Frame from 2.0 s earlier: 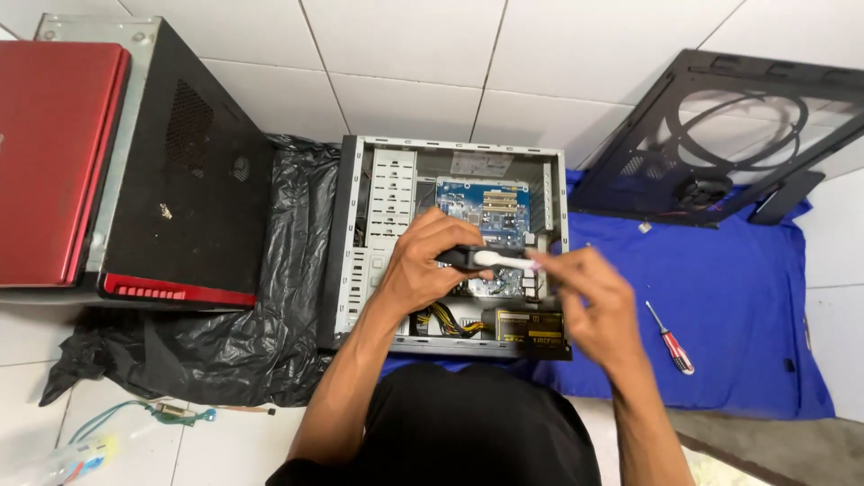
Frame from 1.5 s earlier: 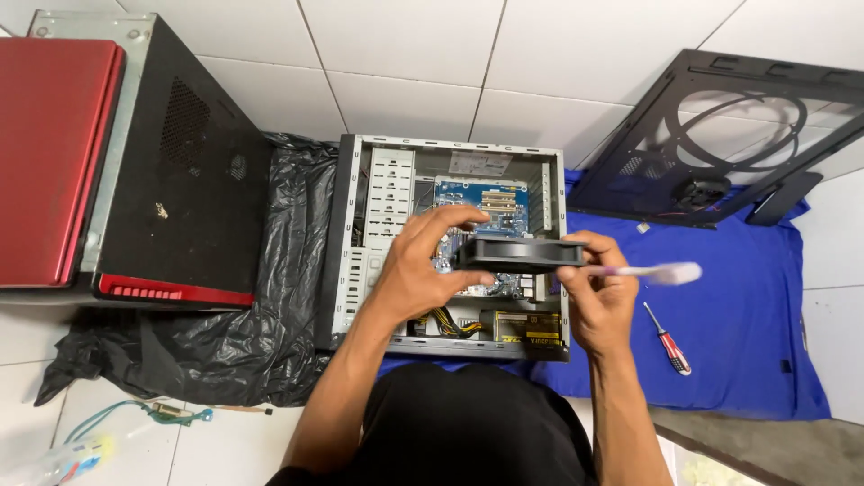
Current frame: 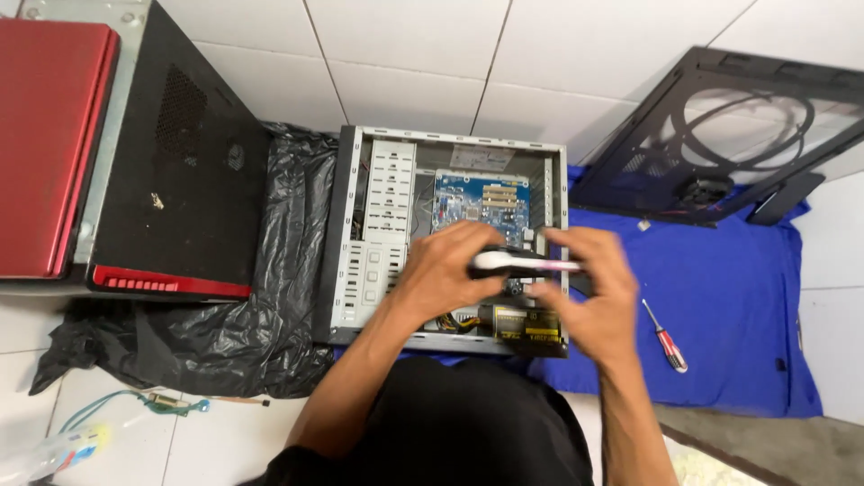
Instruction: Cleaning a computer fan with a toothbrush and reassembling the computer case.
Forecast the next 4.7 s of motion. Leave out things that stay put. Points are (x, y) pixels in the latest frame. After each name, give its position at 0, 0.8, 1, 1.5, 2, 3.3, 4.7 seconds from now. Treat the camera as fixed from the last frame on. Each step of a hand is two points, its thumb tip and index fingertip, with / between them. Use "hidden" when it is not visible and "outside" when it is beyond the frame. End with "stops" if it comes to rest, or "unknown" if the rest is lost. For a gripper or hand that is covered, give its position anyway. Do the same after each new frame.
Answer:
black computer case fan: (520, 261) (490, 259) (489, 265) (486, 269) (500, 269) (505, 268) (506, 278)
white and purple toothbrush: (533, 265) (573, 253) (554, 261) (542, 263) (509, 282) (535, 277) (586, 284)
left hand: (505, 276)/(500, 246) (496, 277)/(501, 251) (501, 279)/(507, 256) (497, 280)/(506, 257) (514, 298)/(520, 258) (501, 281)/(509, 261) (506, 288)/(469, 213)
right hand: (523, 286)/(544, 237) (597, 260)/(588, 250) (573, 265)/(563, 256) (572, 268)/(555, 259) (501, 294)/(515, 248) (553, 275)/(552, 273) (542, 275)/(535, 272)

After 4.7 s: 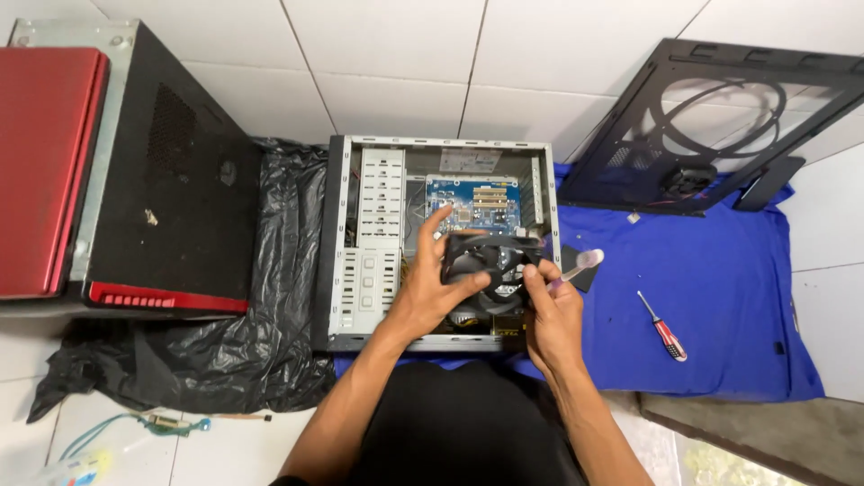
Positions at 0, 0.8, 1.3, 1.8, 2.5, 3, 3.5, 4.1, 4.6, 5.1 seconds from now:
black computer case fan: (491, 271) (479, 265) (480, 260) (479, 255) (469, 261) (478, 273) (494, 261) (493, 252) (471, 221) (467, 197)
white and purple toothbrush: (571, 273) (525, 266) (538, 265) (556, 255) (541, 252) (533, 267) (594, 240) (561, 252) (521, 271) (476, 272)
left hand: (490, 280)/(450, 209) (468, 267)/(484, 253) (468, 270)/(473, 252) (468, 268)/(471, 248) (473, 287)/(468, 252) (488, 288)/(488, 259) (491, 256)/(504, 254) (440, 240)/(477, 228) (427, 225)/(437, 192) (409, 200)/(436, 187)
right hand: (527, 266)/(521, 264) (546, 267)/(541, 263) (554, 267)/(549, 263) (570, 262)/(567, 253) (563, 258)/(548, 247) (553, 270)/(550, 264) (592, 250)/(572, 235) (533, 249)/(542, 208) (560, 283)/(541, 269) (491, 304)/(487, 288)

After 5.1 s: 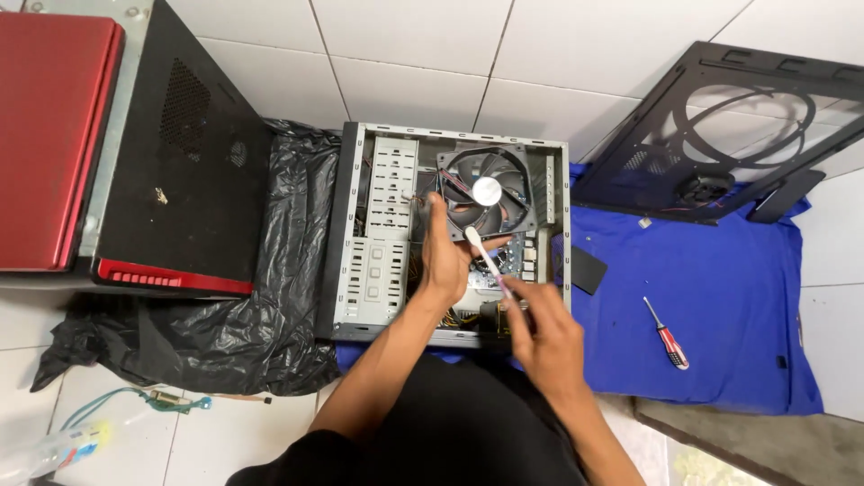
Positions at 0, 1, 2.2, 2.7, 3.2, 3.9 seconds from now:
black computer case fan: (487, 192) (503, 231) (469, 176) (468, 178) (504, 233) (494, 255)
white and purple toothbrush: (493, 267) (537, 193) (500, 241) (518, 242) (581, 206) (512, 267)
left hand: (429, 190)/(455, 180) (465, 208)/(464, 207) (447, 201)/(452, 186) (442, 201)/(462, 189) (471, 219)/(463, 215) (498, 274)/(493, 252)
right hand: (506, 301)/(503, 284) (573, 220)/(558, 204) (527, 259)/(513, 245) (544, 255)/(531, 241) (554, 231)/(548, 219) (540, 275)/(532, 269)

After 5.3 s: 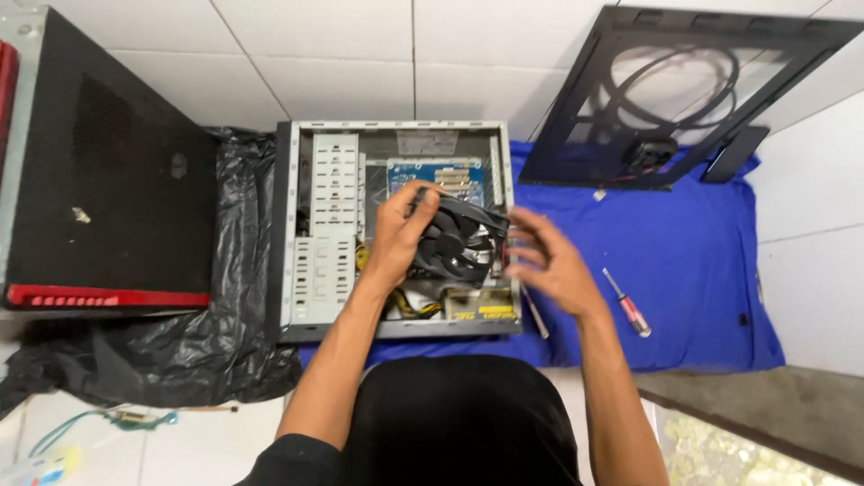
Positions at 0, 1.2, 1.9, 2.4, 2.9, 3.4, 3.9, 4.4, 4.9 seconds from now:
black computer case fan: (456, 240) (375, 208) (447, 209) (485, 239) (496, 238) (483, 243) (471, 247) (477, 242) (486, 236)
left hand: (436, 193)/(447, 195) (315, 215)/(389, 168) (470, 237)/(416, 175) (503, 280)/(473, 207) (503, 277)/(494, 201) (491, 254)/(481, 216) (479, 246)/(465, 232) (480, 256)/(470, 252) (490, 269)/(480, 246)
right hand: (500, 271)/(514, 208) (481, 298)/(472, 289) (432, 302)/(423, 293) (514, 271)/(508, 244) (552, 294)/(547, 277) (585, 303)/(584, 295) (584, 291)/(584, 284) (549, 289)/(551, 285) (502, 267)/(501, 257)

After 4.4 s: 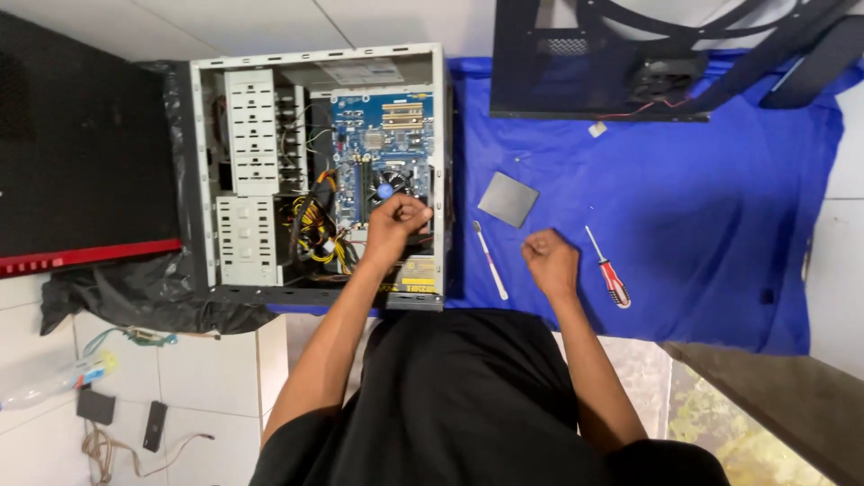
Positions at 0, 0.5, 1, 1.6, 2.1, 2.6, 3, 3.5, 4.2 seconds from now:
black computer case fan: (431, 196) (430, 194) (430, 195) (431, 196) (438, 195) (445, 198) (448, 190) (450, 193) (440, 197)
left hand: (430, 214)/(423, 207) (431, 233)/(424, 204) (429, 234)/(425, 207) (430, 233)/(424, 204) (434, 231)/(430, 211) (441, 228)/(437, 211) (445, 228)/(442, 209) (462, 235)/(446, 211) (447, 240)/(435, 209)
right hand: (526, 249)/(529, 245) (448, 231)/(449, 218) (448, 232)/(448, 221) (446, 232)/(448, 223) (457, 229)/(458, 221) (445, 244)/(458, 224) (447, 245)/(459, 225) (450, 245)/(465, 225) (459, 230)/(462, 220)

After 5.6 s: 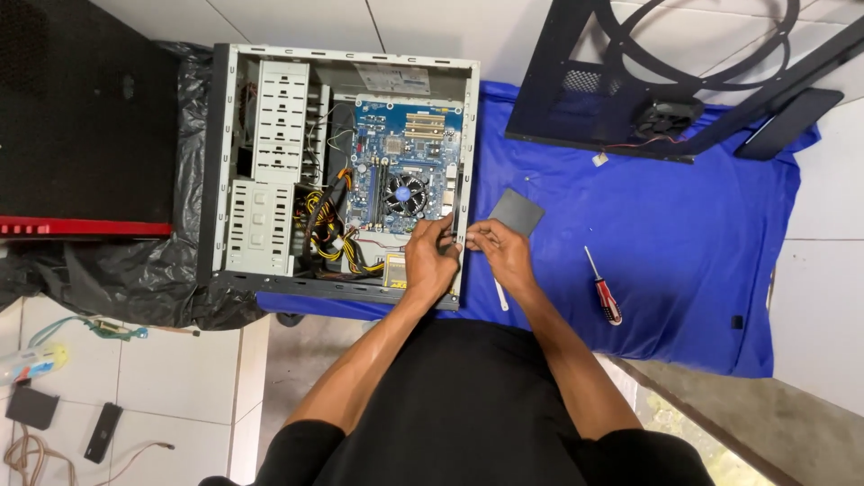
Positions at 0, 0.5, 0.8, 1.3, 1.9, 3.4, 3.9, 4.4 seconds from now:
red-and-white handled screwdriver: (603, 289) (603, 289) (603, 289) (580, 271) (510, 252) (517, 239) stops
right hand: (469, 235)/(466, 230) (469, 234)/(468, 228) (483, 243)/(481, 228) (581, 280)/(584, 273) (518, 261)/(510, 244) (526, 250)/(527, 237) (518, 254)/(532, 229) (519, 257)/(521, 241)

